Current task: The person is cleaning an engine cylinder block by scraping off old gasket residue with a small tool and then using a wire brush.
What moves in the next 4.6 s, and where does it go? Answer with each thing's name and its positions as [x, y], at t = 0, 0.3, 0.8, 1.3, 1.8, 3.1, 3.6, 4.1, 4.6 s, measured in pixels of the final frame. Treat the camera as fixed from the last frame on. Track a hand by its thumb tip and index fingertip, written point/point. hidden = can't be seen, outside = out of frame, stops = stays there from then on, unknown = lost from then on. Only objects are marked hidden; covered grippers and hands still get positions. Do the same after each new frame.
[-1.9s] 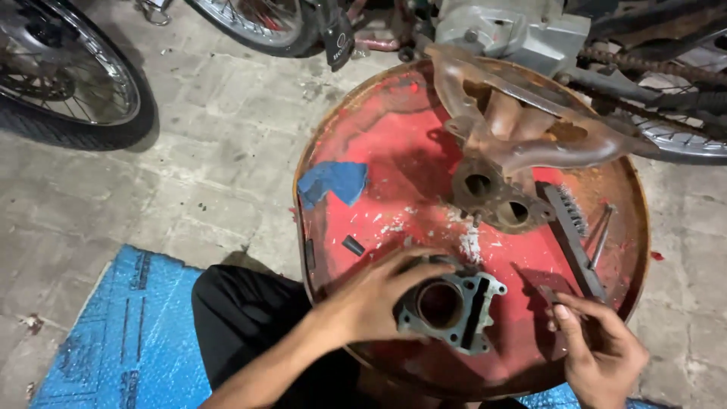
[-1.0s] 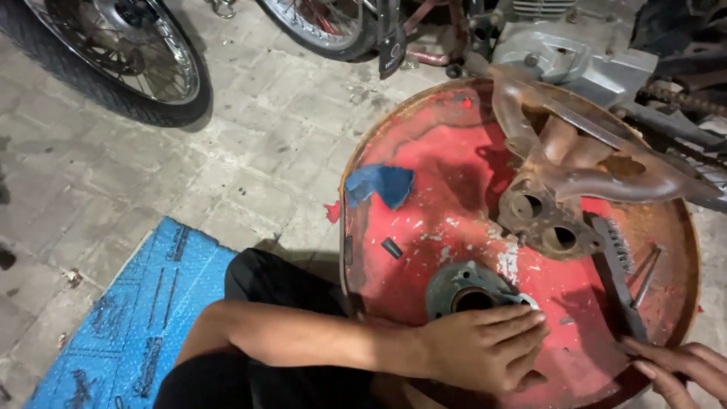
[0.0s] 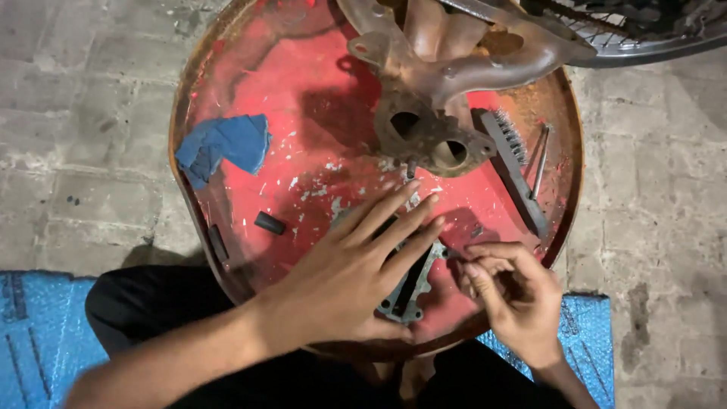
grey engine cylinder block: [398, 267] [388, 264] [393, 264] [396, 259] [398, 255] stops
left hand: [412, 334]/[436, 224] [424, 329]/[412, 240] [434, 321]/[416, 246] [438, 316]/[416, 240] [442, 301]/[418, 239] [445, 301]/[416, 238] [442, 299]/[416, 238] stops
right hand: [467, 269]/[471, 252] [462, 271]/[472, 264] [455, 274]/[472, 278] [457, 271]/[471, 267] [469, 253]/[482, 251] [464, 255]/[477, 254] [466, 252]/[481, 256] [455, 259]/[469, 260] [456, 257]/[468, 257]

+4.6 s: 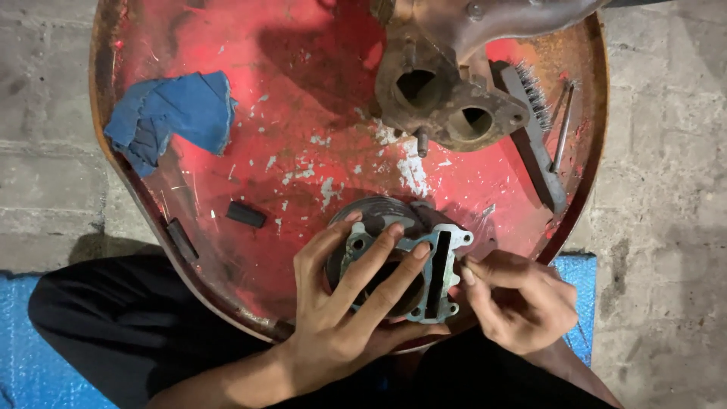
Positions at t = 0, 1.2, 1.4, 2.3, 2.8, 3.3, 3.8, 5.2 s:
small metal scraper blade: [461, 262] [458, 246] [456, 252] [455, 271] [469, 254] [468, 259] [468, 261] [454, 273]
left hand: [445, 316]/[423, 252] [449, 314]/[426, 250] [449, 311]/[427, 250] [447, 313]/[427, 251] [434, 314]/[421, 243] [423, 309]/[426, 246] stops
right hand: [463, 272]/[478, 274] [469, 259]/[475, 248] [467, 264]/[474, 252] [473, 278]/[473, 268] [485, 264]/[487, 252] [473, 276]/[484, 254] [479, 274]/[489, 257] [468, 287]/[470, 275]

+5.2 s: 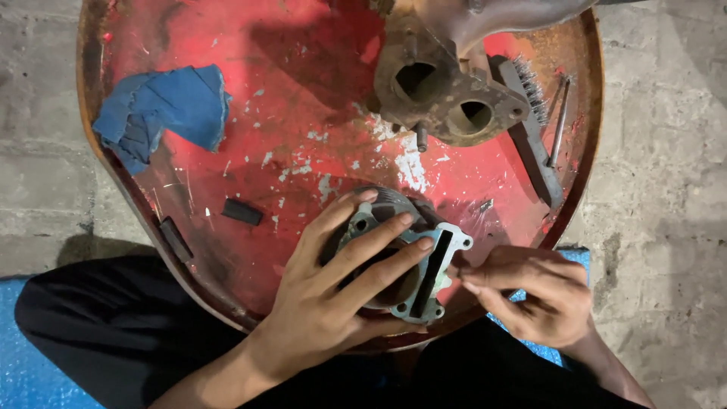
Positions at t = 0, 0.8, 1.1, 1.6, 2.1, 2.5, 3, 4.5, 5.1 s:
grey engine cylinder block: [399, 254] [400, 252] [398, 253] [399, 250] [401, 251] [401, 251] [401, 251] [418, 249] [421, 248]
small metal scraper blade: [454, 272] [455, 267] [456, 264] [457, 261] [453, 274] [450, 271] [454, 282] [483, 273] [485, 264]
left hand: [428, 313]/[426, 245] [423, 304]/[428, 243] [423, 307]/[428, 246] [425, 303]/[427, 242] [426, 307]/[428, 244] [426, 302]/[429, 245] [439, 311]/[430, 241] [468, 291]/[463, 219] [465, 282]/[466, 218]
right hand: [469, 285]/[471, 273] [469, 278]/[472, 267] [473, 273]/[476, 262] [471, 273]/[476, 262] [469, 287]/[473, 278] [464, 283]/[470, 272] [460, 286]/[470, 275] [471, 277]/[470, 287] [470, 270]/[473, 281]

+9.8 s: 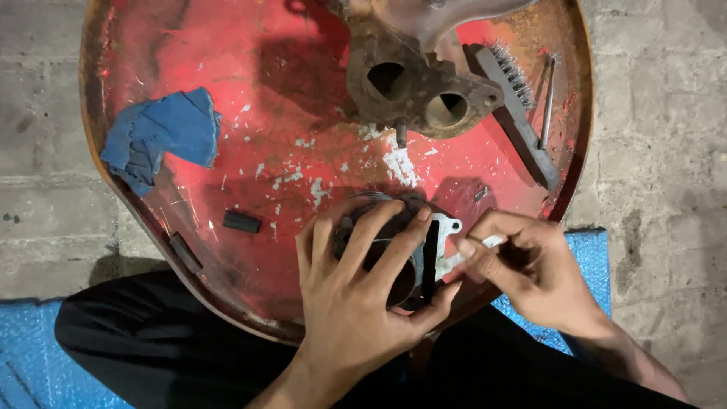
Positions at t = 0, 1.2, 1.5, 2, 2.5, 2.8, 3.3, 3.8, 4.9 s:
grey engine cylinder block: [393, 248] [373, 269] [373, 269] [387, 252] [380, 251] [384, 262] [386, 257] stops
small metal scraper blade: [475, 250] [455, 242] [451, 247] [443, 255] [454, 283] [448, 260] [447, 258] [463, 262] [443, 264]
left hand: [451, 279]/[431, 213] [465, 357]/[508, 327] [499, 329]/[532, 286] [444, 281]/[432, 218] [440, 299]/[428, 292] [443, 328]/[421, 238] [447, 317]/[417, 232] stops
right hand: [463, 253]/[460, 260] [476, 241]/[471, 243] [483, 267]/[481, 250] [453, 270]/[458, 253] [467, 288]/[474, 272] [461, 268]/[459, 255] [450, 265]/[452, 254] [448, 265]/[450, 258] [450, 268]/[451, 260]

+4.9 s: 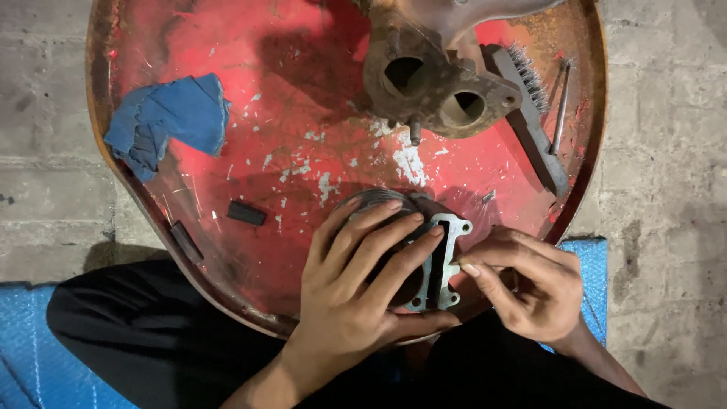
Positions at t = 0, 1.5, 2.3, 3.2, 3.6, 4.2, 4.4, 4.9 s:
small metal scraper blade: [458, 264] [456, 253] [455, 257] [455, 250] [457, 251] [460, 244] [457, 261] [464, 250]
right hand: [465, 268]/[466, 260] [464, 263]/[466, 251] [465, 264]/[467, 252] [460, 250]/[463, 244] [460, 251]/[464, 247] [465, 248]/[471, 242] [462, 257]/[466, 256] [467, 249]/[471, 248]

